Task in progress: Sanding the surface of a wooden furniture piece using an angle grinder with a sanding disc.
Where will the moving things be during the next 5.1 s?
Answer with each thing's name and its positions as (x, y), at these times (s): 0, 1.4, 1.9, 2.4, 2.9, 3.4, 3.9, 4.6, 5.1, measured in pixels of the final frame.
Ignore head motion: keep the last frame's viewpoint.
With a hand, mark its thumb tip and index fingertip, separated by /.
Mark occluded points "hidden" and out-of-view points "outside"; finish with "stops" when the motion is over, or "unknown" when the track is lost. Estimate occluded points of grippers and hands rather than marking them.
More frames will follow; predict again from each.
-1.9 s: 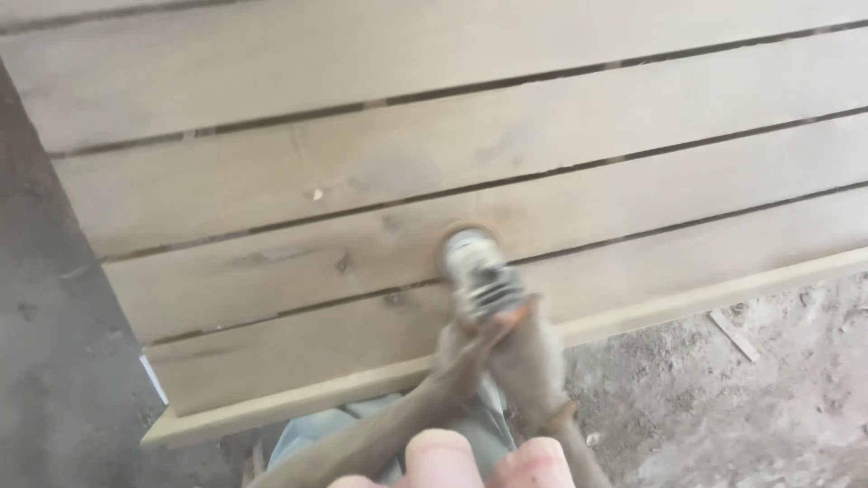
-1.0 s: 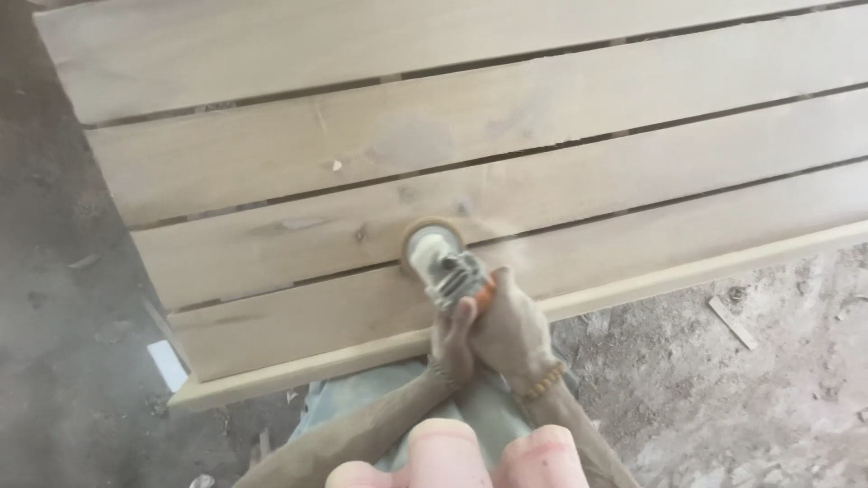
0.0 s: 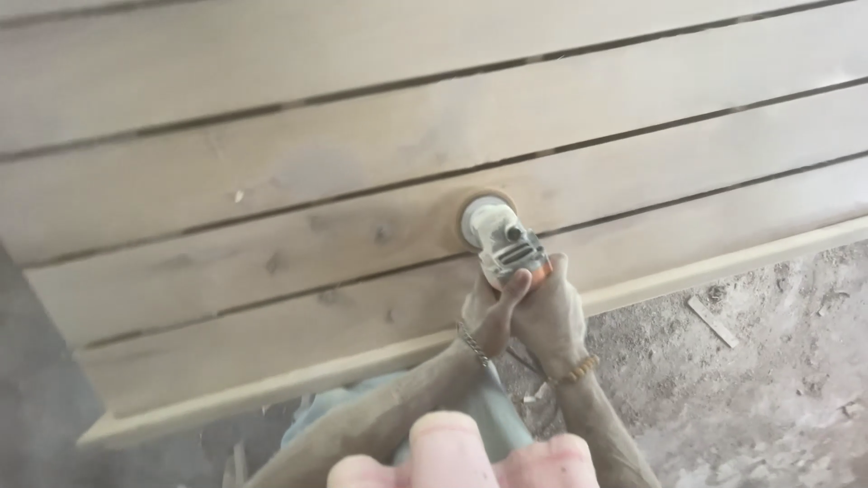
orange and grey angle grinder with sanding disc: (514, 255) (355, 274) (494, 233) (522, 233) (520, 238) (544, 239) (494, 224) (577, 236) (619, 223)
left hand: (512, 280)/(505, 266) (374, 295)/(391, 282) (506, 247)/(511, 232) (526, 260)/(523, 253) (527, 252)/(535, 236) (558, 259)/(542, 245) (482, 266)/(476, 253) (593, 255)/(581, 242) (645, 238)/(621, 229)
right hand: (488, 290)/(527, 276) (364, 297)/(401, 278) (497, 260)/(530, 248) (478, 283)/(499, 259) (512, 263)/(550, 252) (525, 272)/(559, 254) (461, 268)/(477, 256) (571, 270)/(604, 256) (613, 251)/(646, 238)

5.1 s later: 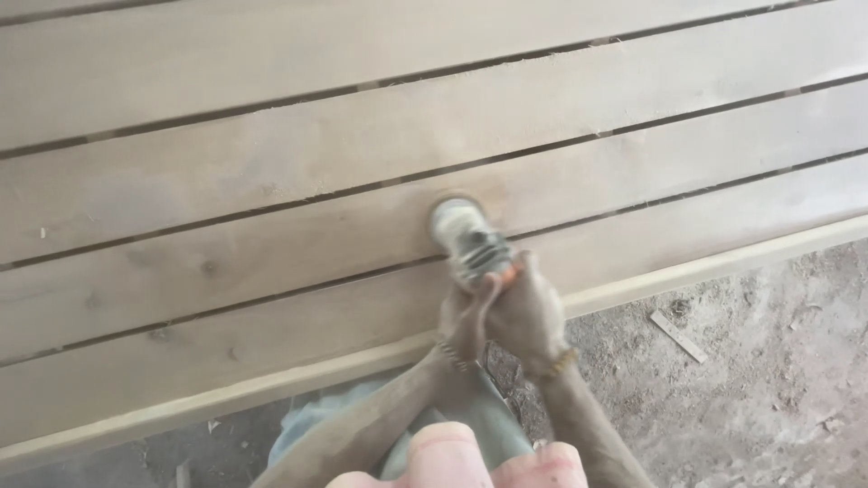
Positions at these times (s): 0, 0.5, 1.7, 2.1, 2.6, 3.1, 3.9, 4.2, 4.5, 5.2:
orange and grey angle grinder with sanding disc: (480, 253) (391, 273) (534, 236) (485, 248) (646, 215) (604, 219) (574, 226) (441, 252) (372, 265) (355, 259)
left hand: (487, 273)/(493, 258) (393, 302)/(405, 276) (541, 262)/(543, 238) (495, 279)/(505, 257) (656, 231)/(633, 221) (613, 242)/(596, 230) (571, 247)/(567, 231) (462, 264)/(479, 252) (380, 288)/(393, 265) (362, 281)/(388, 252)
right hand: (472, 283)/(514, 268) (382, 307)/(421, 283) (551, 260)/(571, 237) (511, 274)/(534, 250) (620, 246)/(656, 233) (578, 255)/(616, 241) (529, 266)/(572, 252) (459, 278)/(494, 256) (453, 243)/(493, 228) (437, 271)/(473, 257)

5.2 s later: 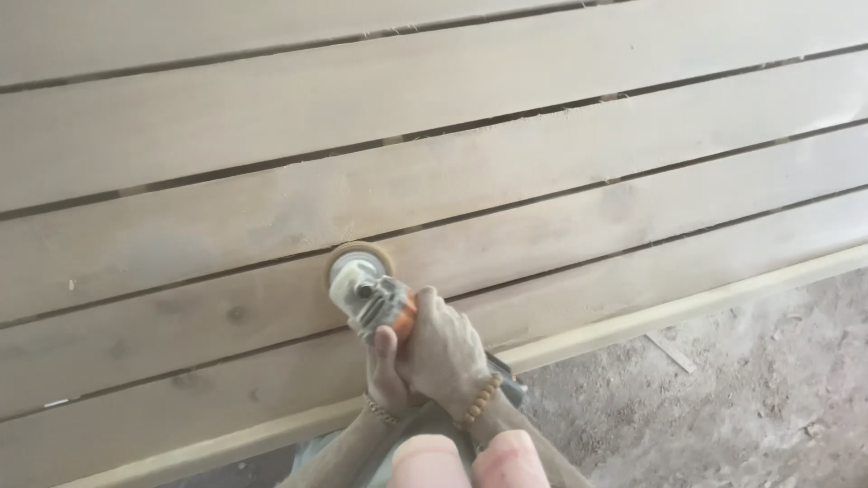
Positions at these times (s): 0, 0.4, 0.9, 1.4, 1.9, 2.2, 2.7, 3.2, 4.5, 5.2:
orange and grey angle grinder with sanding disc: (381, 305) (551, 272) (472, 283) (649, 245) (607, 263) (438, 299) (658, 241) (635, 252) (668, 256) (716, 237)
left hand: (391, 327)/(413, 297) (562, 286)/(567, 273) (551, 302)/(558, 286) (656, 267)/(632, 259) (615, 283)/(606, 272) (448, 321)/(472, 290) (685, 260)/(664, 245) (672, 267)/(668, 256) (679, 275)/(671, 256) (743, 255)/(724, 232)
right hand: (460, 316)/(493, 300) (548, 299)/(570, 287) (565, 290)/(595, 279) (628, 273)/(661, 265) (583, 298)/(618, 279) (472, 324)/(493, 297) (649, 273)/(680, 257) (651, 277)/(673, 257) (682, 281)/(702, 250) (725, 268)/(744, 236)

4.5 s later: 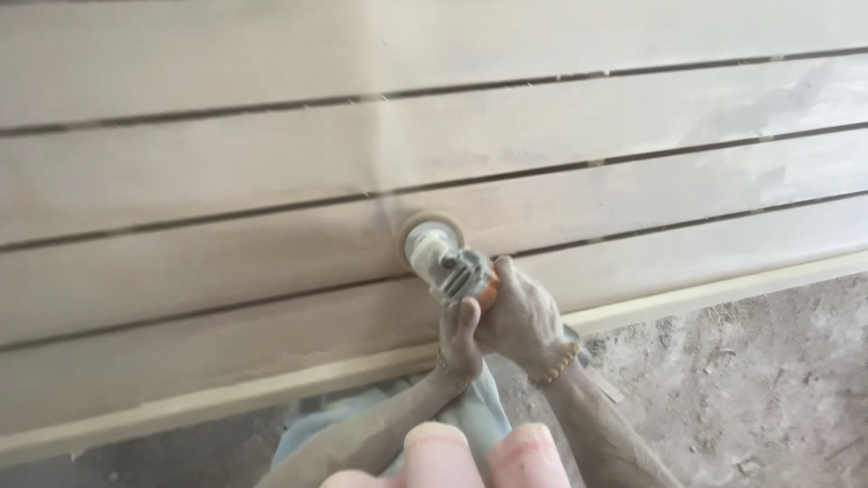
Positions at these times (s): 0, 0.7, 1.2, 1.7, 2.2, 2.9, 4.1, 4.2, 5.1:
orange and grey angle grinder with sanding disc: (461, 275) (522, 256) (318, 282) (409, 266) (425, 251) (503, 237) (571, 236) (514, 246) (641, 242)
left hand: (464, 297)/(482, 275) (533, 279)/(539, 252) (326, 304)/(365, 268) (416, 298)/(424, 283) (419, 269)/(436, 251) (516, 251)/(527, 242) (582, 256)/(572, 250) (544, 266)/(549, 259) (664, 256)/(624, 243)
right hand: (464, 305)/(493, 271) (530, 292)/(555, 258) (363, 301)/(390, 268) (388, 298)/(426, 281) (406, 284)/(451, 272) (495, 268)/(536, 255) (575, 251)/(607, 235) (574, 260)/(608, 244) (622, 269)/(653, 253)

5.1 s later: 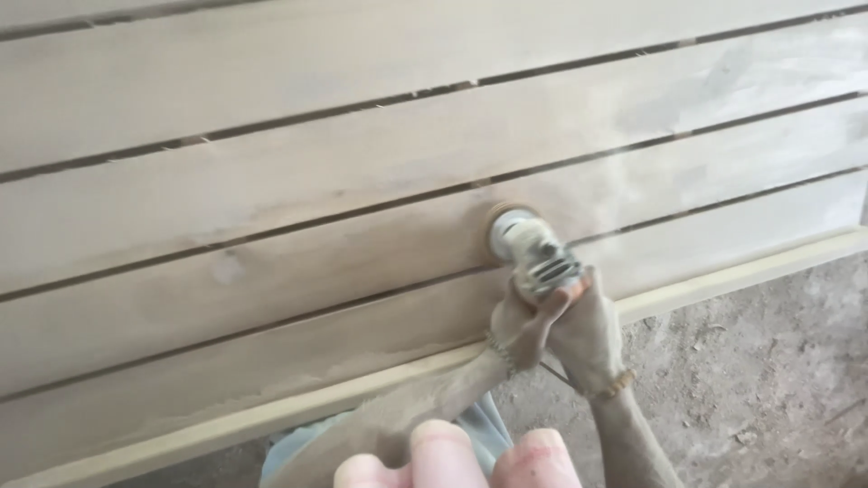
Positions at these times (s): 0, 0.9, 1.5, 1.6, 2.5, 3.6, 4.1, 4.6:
orange and grey angle grinder with sanding disc: (545, 267) (362, 303) (573, 245) (573, 244) (338, 279) (553, 246) (491, 254) (470, 263)
left hand: (559, 287)/(536, 265) (371, 335)/(392, 292) (581, 273)/(565, 252) (575, 272)/(551, 262) (362, 301)/(394, 280) (574, 254)/(578, 242) (518, 270)/(519, 256) (492, 274)/(505, 253)
right hand: (525, 298)/(561, 277) (393, 338)/(415, 295) (552, 288)/(590, 251) (539, 284)/(584, 256) (378, 288)/(408, 279) (546, 267)/(574, 251) (556, 259)/(581, 245) (556, 272)/(585, 256)

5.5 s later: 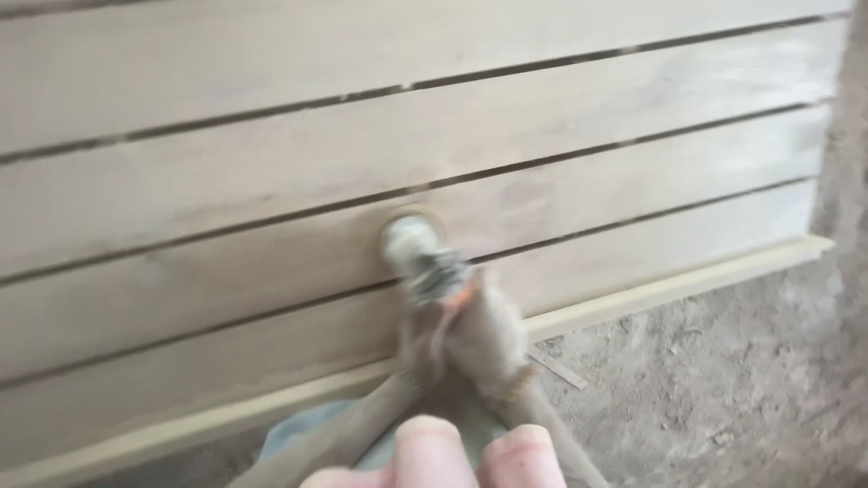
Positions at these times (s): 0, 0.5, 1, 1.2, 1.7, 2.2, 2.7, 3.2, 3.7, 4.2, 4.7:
orange and grey angle grinder with sanding disc: (435, 274) (543, 252) (548, 246) (553, 249) (447, 276) (603, 227) (607, 220) (584, 240) (622, 224) (536, 255) (643, 223)
left hand: (450, 308)/(462, 293) (568, 275)/(562, 254) (572, 268)/(573, 253) (569, 271)/(558, 252) (457, 302)/(465, 273) (627, 252)/(622, 226) (635, 244)/(614, 218) (600, 262)/(588, 240) (669, 237)/(643, 220) (560, 274)/(568, 256) (657, 243)/(628, 233)
right hand: (438, 307)/(467, 288) (536, 286)/(573, 264) (544, 275)/(567, 258) (536, 287)/(558, 264) (461, 314)/(483, 275) (608, 263)/(631, 219) (614, 254)/(637, 218) (584, 277)/(612, 244) (627, 253)/(653, 231) (560, 280)/(583, 251) (624, 258)/(653, 241)

